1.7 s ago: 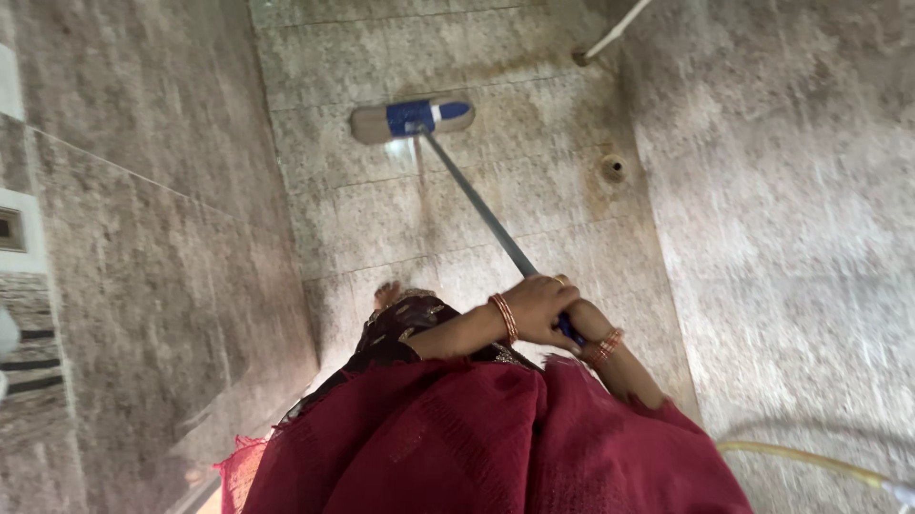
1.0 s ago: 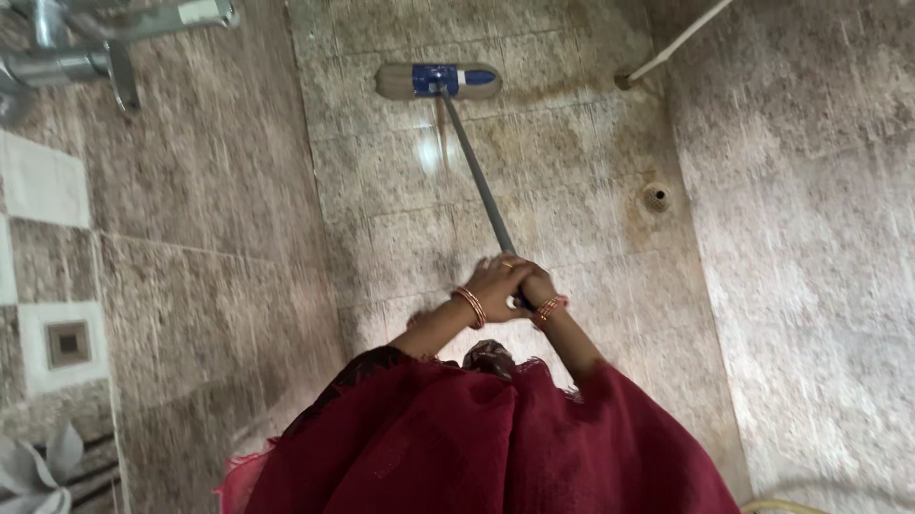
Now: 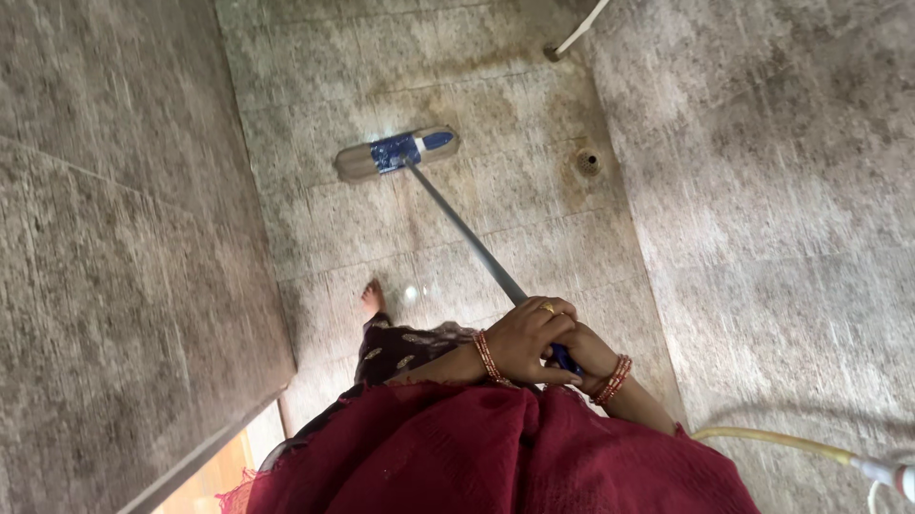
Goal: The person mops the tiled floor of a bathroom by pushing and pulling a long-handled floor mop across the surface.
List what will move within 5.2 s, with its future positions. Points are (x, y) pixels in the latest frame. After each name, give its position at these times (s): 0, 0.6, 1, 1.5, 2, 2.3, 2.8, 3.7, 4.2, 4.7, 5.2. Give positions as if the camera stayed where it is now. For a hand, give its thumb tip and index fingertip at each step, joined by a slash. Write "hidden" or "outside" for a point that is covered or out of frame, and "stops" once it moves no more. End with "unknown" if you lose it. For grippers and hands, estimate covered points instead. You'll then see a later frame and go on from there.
long-handled flat mop with blue and grey head: (436, 196) (412, 104) (400, 106) (403, 100) (381, 103) (365, 147) (354, 127) (330, 163) (333, 177) (344, 123) (353, 236)
left hand: (573, 384)/(571, 330) (497, 276)/(492, 230) (461, 297)/(443, 252) (441, 276)/(423, 237) (406, 267)/(391, 228) (380, 352)/(372, 320) (355, 334)/(344, 301) (311, 383)/(288, 345) (331, 394)/(306, 369) (364, 305)/(339, 283) (327, 478)/(297, 441)
right hand: (551, 337)/(536, 327) (482, 237)/(473, 238) (438, 258)/(432, 258) (428, 253)/(425, 256) (424, 241)/(421, 228) (386, 321)/(368, 314) (355, 306)/(348, 298) (308, 355)/(304, 348) (326, 371)/(317, 361) (363, 285)/(341, 272) (325, 433)/(326, 425)

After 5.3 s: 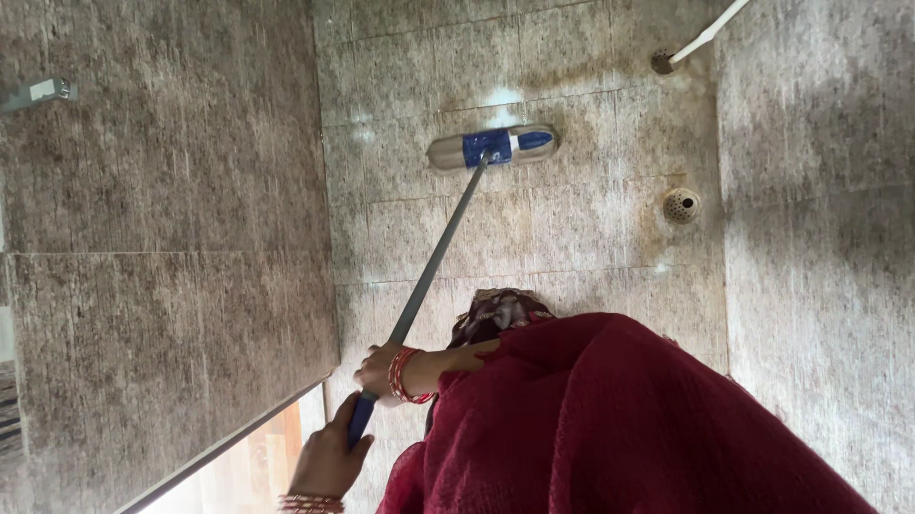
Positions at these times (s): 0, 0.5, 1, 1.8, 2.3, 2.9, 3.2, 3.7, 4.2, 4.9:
long-handled flat mop with blue and grey head: (460, 210) (489, 101) (487, 170) (514, 126) (520, 125) (572, 48) outside (634, 25) outside (773, 17)
left hand: (369, 437)/(353, 391) (457, 293)/(437, 263) (407, 362)/(397, 328) (456, 295)/(447, 264) (453, 308)/(444, 271) (499, 216)/(498, 178) (510, 166)/(508, 129) (489, 211)/(495, 169) (598, 148)/(597, 103) (651, 181)/(711, 168)
right hand: (385, 391)/(379, 383) (454, 267)/(443, 248) (413, 335)/(410, 324) (482, 272)/(478, 239) (437, 262)/(440, 271) (494, 178)/(495, 184) (513, 127)/(507, 143) (498, 161)/(502, 176) (602, 90)/(593, 103) (676, 209)/(678, 202)

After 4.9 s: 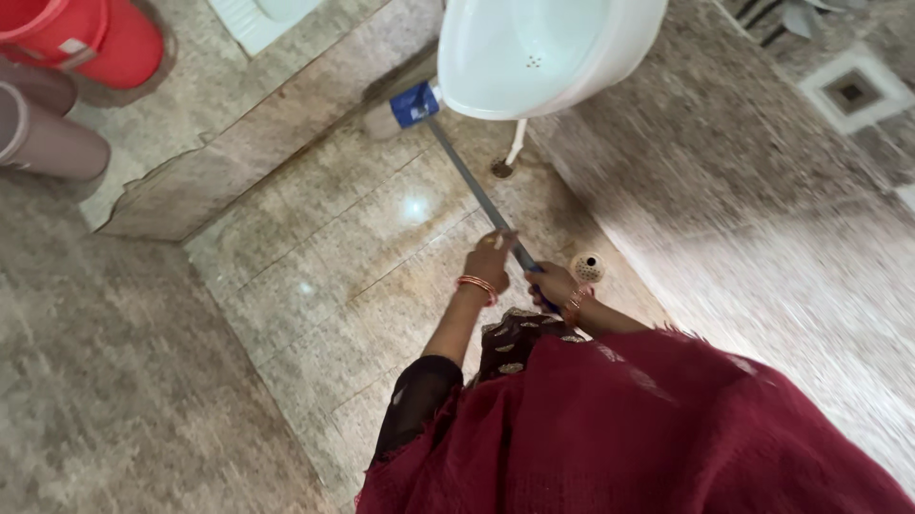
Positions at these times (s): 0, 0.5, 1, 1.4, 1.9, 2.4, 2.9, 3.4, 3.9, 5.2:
long-handled flat mop with blue and grey head: (453, 154) (486, 187) (447, 130) (453, 190) (426, 218) (427, 250) (465, 274) (408, 240) (454, 275) (411, 283)
left hand: (496, 275)/(517, 237) (584, 303)/(586, 272) (516, 255)/(526, 210) (559, 293)/(570, 276) (533, 311)/(537, 283) (552, 329)/(542, 306) (628, 358)/(612, 334) (505, 329)/(502, 305) (608, 355)/(592, 329) (547, 355)/(535, 334)
right hand: (527, 275)/(526, 269) (595, 325)/(597, 300) (520, 254)/(529, 229) (578, 312)/(575, 275) (545, 325)/(543, 294) (555, 342)/(551, 312) (634, 372)/(624, 336) (516, 344)/(511, 313) (611, 373)/(601, 336) (551, 365)/(544, 338)

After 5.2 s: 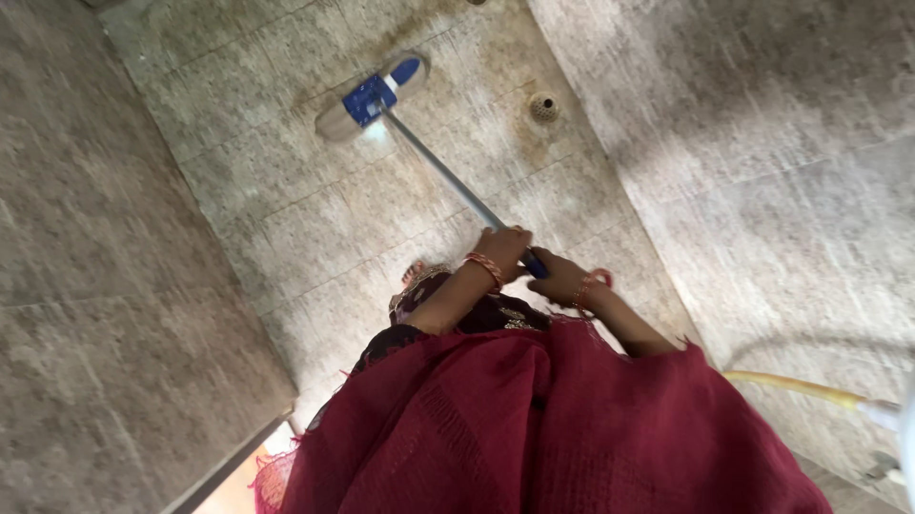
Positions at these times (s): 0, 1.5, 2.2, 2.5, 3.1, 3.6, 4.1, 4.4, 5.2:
long-handled flat mop with blue and grey head: (412, 140) (401, 198) (327, 182) (309, 232) (323, 245) (310, 226) (340, 323) (321, 282) (319, 282)
left hand: (529, 272)/(525, 246) (482, 310)/(481, 269) (403, 335)/(375, 305) (367, 408)/(343, 391) (389, 413)/(367, 393) (374, 365)/(366, 360) outside (373, 485)/(375, 473) (364, 461)/(363, 454)
right hand: (530, 284)/(531, 253) (481, 311)/(475, 289) (386, 289)/(391, 293) (355, 386)/(359, 389) (366, 400)/(379, 395) (388, 368)/(352, 349) outside (366, 457)/(356, 455) (357, 445)/(343, 437)

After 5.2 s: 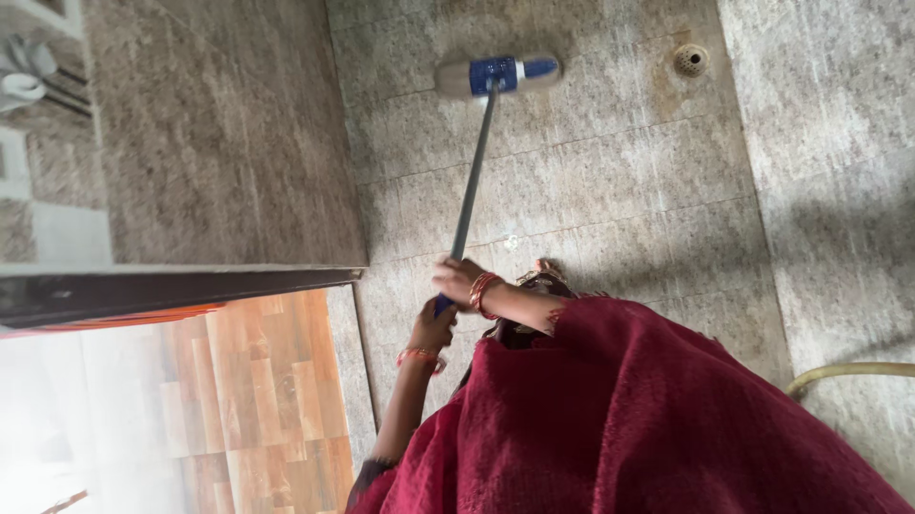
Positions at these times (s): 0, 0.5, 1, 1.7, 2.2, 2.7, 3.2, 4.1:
long-handled flat mop with blue and grey head: (483, 133) (506, 153) (493, 41) (576, 90) (585, 21) (618, 63) (598, 24) (566, 147)
left hand: (453, 309)/(451, 304) (459, 342)/(456, 331) (470, 189)/(468, 189) (635, 265)/(664, 236) (578, 209)/(617, 184) (647, 263)/(677, 256) (600, 208)/(627, 191) (632, 327)/(644, 302)
right hand: (451, 294)/(442, 282) (457, 321)/(454, 314) (489, 188)/(490, 196) (638, 272)/(628, 272) (596, 193)/(583, 201) (653, 281)/(656, 273) (598, 217)/(602, 213) (631, 333)/(630, 333)

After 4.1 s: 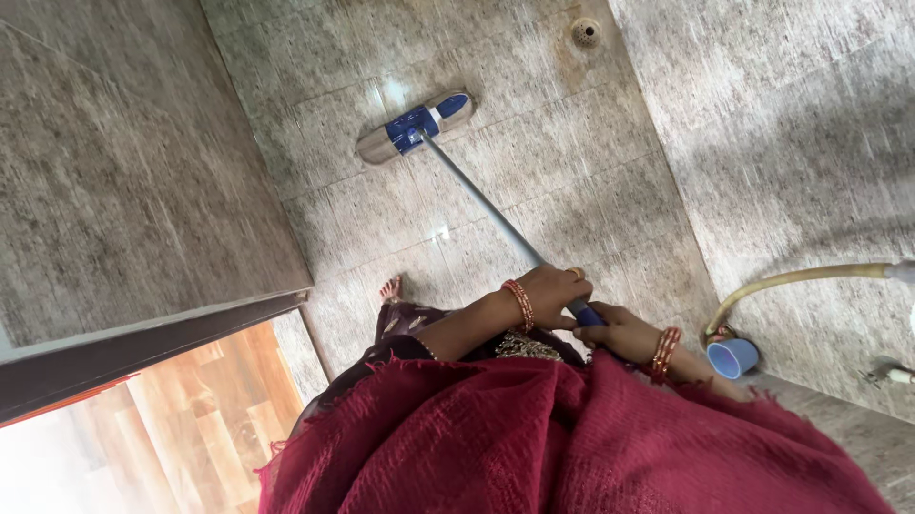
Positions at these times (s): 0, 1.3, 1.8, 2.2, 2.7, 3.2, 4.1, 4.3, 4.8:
long-handled flat mop with blue and grey head: (456, 170) (435, 215) (377, 121) (396, 149) (394, 227) (365, 121) (332, 259) (345, 237) (361, 318)
left hand: (576, 327)/(580, 299) (588, 360)/(586, 331) (466, 271)/(475, 245) (497, 283)/(510, 258) (550, 335)/(554, 323) (454, 267)/(459, 236) (391, 387)/(385, 351) (408, 390)/(409, 357) (426, 476)/(383, 433)
right hand: (577, 333)/(577, 330) (588, 365)/(592, 360) (469, 273)/(475, 275) (507, 281)/(507, 278) (563, 354)/(558, 340) (461, 267)/(468, 269) (400, 376)/(398, 379) (405, 341)/(405, 341) (410, 386)/(408, 383)

